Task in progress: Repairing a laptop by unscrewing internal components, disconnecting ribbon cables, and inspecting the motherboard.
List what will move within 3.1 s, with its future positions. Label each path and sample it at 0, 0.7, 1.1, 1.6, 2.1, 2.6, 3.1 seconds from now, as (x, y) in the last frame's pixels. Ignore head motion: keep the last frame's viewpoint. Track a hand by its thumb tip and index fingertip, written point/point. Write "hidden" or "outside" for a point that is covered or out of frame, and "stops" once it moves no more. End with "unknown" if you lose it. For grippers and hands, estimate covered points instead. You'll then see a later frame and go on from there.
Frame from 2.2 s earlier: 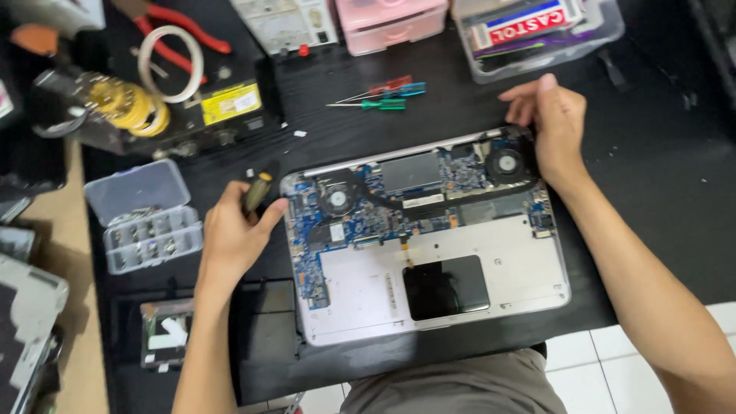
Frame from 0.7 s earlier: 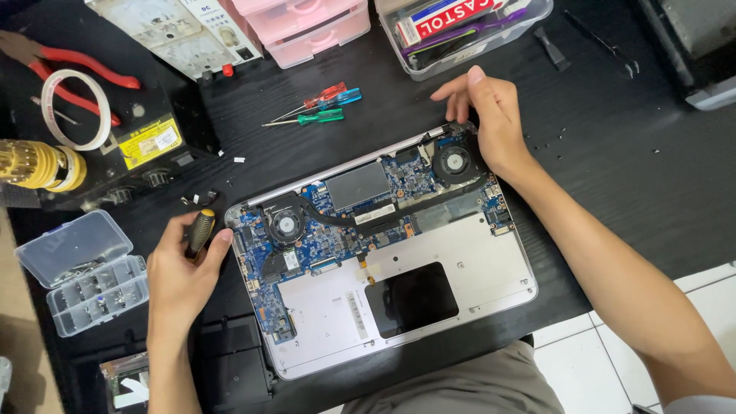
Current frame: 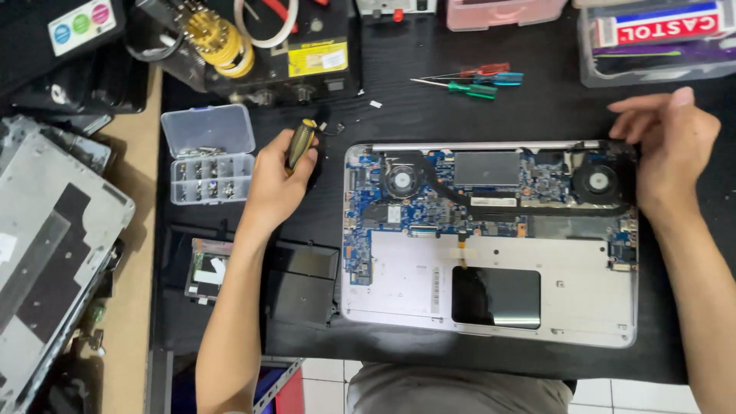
yellow and black screwdriver: (299, 146) (310, 156) (319, 157) (316, 152) (321, 205) (368, 269) (290, 151)
left hand: (310, 149)/(315, 148) (320, 161)/(318, 156) (318, 163)/(318, 161) (319, 162)/(316, 156) (369, 233)/(370, 239) (425, 301)/(429, 297) (292, 170)/(292, 177)
right hand: (682, 88)/(613, 110) (681, 87)/(616, 108) (675, 88)/(612, 110) (673, 88)/(612, 107) (441, 256)/(433, 234) (439, 312)/(437, 296) (644, 253)/(640, 237)

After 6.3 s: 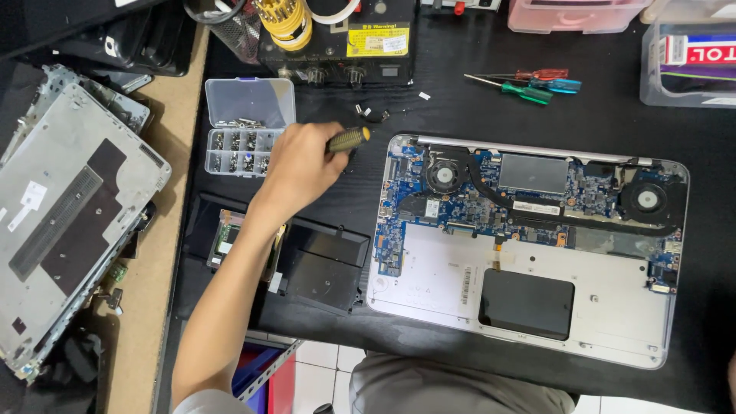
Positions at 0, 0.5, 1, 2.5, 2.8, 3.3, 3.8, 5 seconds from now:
yellow and black screwdriver: (344, 140) (353, 170) (356, 167) (436, 281) (435, 320) (393, 410) (439, 387) (444, 382)
tiny screw: hidden hidden hidden hidden hidden (560, 367) (559, 362) (552, 340)
left hand: (342, 155)/(343, 152) (341, 182)/(346, 172) (351, 176)/(353, 173) (489, 300)/(497, 309) (493, 339)/(511, 322) outside/(485, 385) outside/(483, 363) (514, 400)/(488, 359)

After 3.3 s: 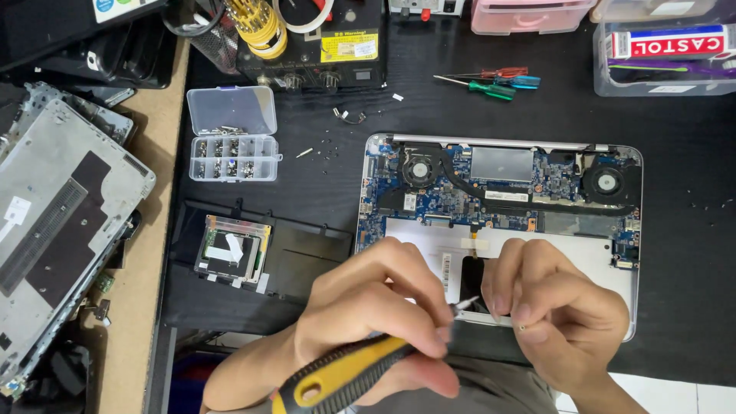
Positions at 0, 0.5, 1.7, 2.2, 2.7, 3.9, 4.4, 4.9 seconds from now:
yellow and black screwdriver: (362, 366) (405, 345) (411, 342) (365, 260) (352, 140) (359, 136) (366, 157) (377, 157)
tiny screw: (521, 328) (520, 323) (510, 302) (460, 247) (417, 145) hidden hidden hidden
left hand: (451, 382)/(443, 336) (468, 378)/(441, 319) (475, 354)/(447, 316) (420, 277)/(407, 245) (382, 153)/(386, 136) (388, 152)/(388, 147) (396, 170)/(393, 161) (408, 171)/(406, 159)
right hand: (526, 322)/(515, 320) (532, 321)/(515, 319) (515, 301)/(511, 290) (544, 246)/(540, 231) (464, 202)/(457, 180) (457, 198)/(433, 174) (458, 187)/(433, 169) (456, 189)/(433, 169)

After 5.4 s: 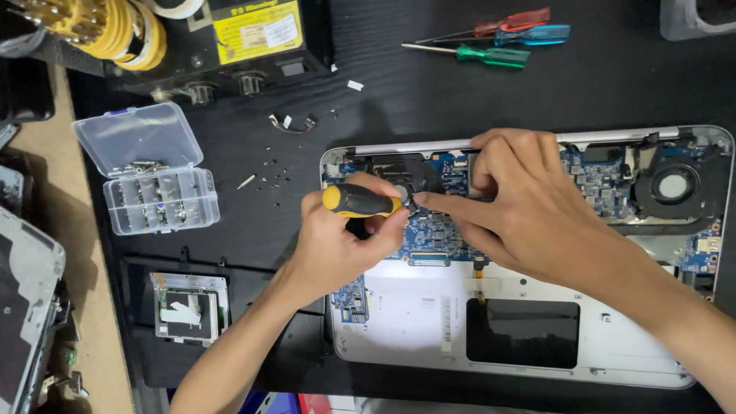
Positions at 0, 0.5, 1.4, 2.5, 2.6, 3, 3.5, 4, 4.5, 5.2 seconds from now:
yellow and black screwdriver: (365, 202) (367, 204) (371, 207) (381, 215) (372, 207) (376, 206) (377, 211) (381, 212) (383, 214) (394, 201)
left hand: (403, 213)/(395, 199) (405, 214)/(398, 200) (409, 215)/(400, 203) (418, 219)/(407, 201) (413, 213)/(403, 203) (415, 212)/(403, 202) (417, 214)/(404, 198) (419, 216)/(406, 201) (422, 217)/(407, 203) (429, 214)/(417, 206)
right hand: (452, 215)/(420, 194) (454, 212)/(422, 194) (455, 213)/(421, 194) (455, 214)/(421, 195) (456, 213)/(422, 194) (460, 210)/(424, 197) (460, 215)/(425, 199) (462, 211)/(427, 198) (464, 212)/(431, 204) (463, 210)/(442, 201)

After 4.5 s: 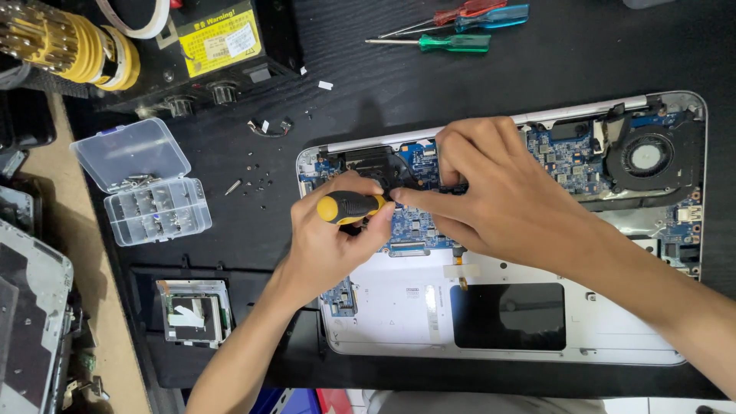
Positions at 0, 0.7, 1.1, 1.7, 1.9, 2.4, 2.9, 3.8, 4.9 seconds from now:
yellow and black screwdriver: (352, 207) (357, 192) (364, 196) (347, 210) stops
left hand: (390, 207)/(375, 195) (391, 203)/(379, 196) (386, 211)/(375, 209) (375, 206)/(369, 188) (374, 213)/(373, 183) (355, 206)/(363, 208) (382, 216)/(377, 183) (383, 221)/(367, 200) (374, 213)/(365, 201)
right hand: (434, 199)/(396, 193) (429, 197)/(403, 189) (369, 243)/(325, 196) (325, 193)/(329, 211) (364, 185)/(324, 211) (334, 203)/(326, 199) (346, 206)/(344, 204) (337, 192)/(346, 205) (345, 199)/(323, 201)

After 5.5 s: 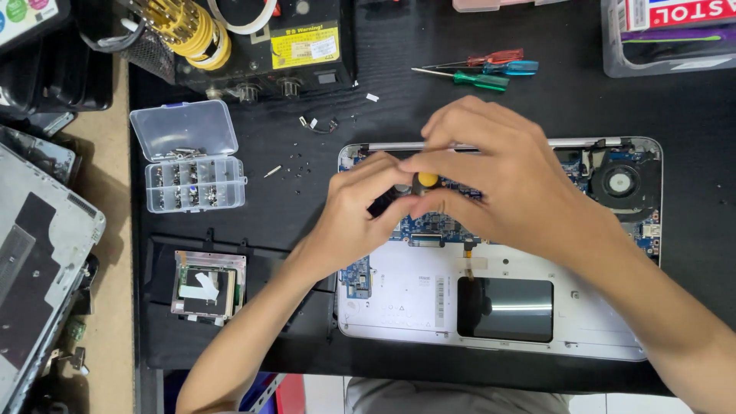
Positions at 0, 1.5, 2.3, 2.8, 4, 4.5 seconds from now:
yellow and black screwdriver: (425, 183) (407, 189) (414, 189) (409, 187) (414, 188) hidden
left hand: (421, 192)/(415, 190) (432, 199)/(410, 190) (417, 192)/(431, 180) (426, 191)/(421, 185) (414, 191)/(421, 181) (423, 190)/(428, 187)
right hand: (405, 205)/(403, 166) (403, 186)/(396, 179) (414, 179)/(394, 181) (401, 198)/(394, 185) (413, 190)/(390, 177) (423, 177)/(398, 190)

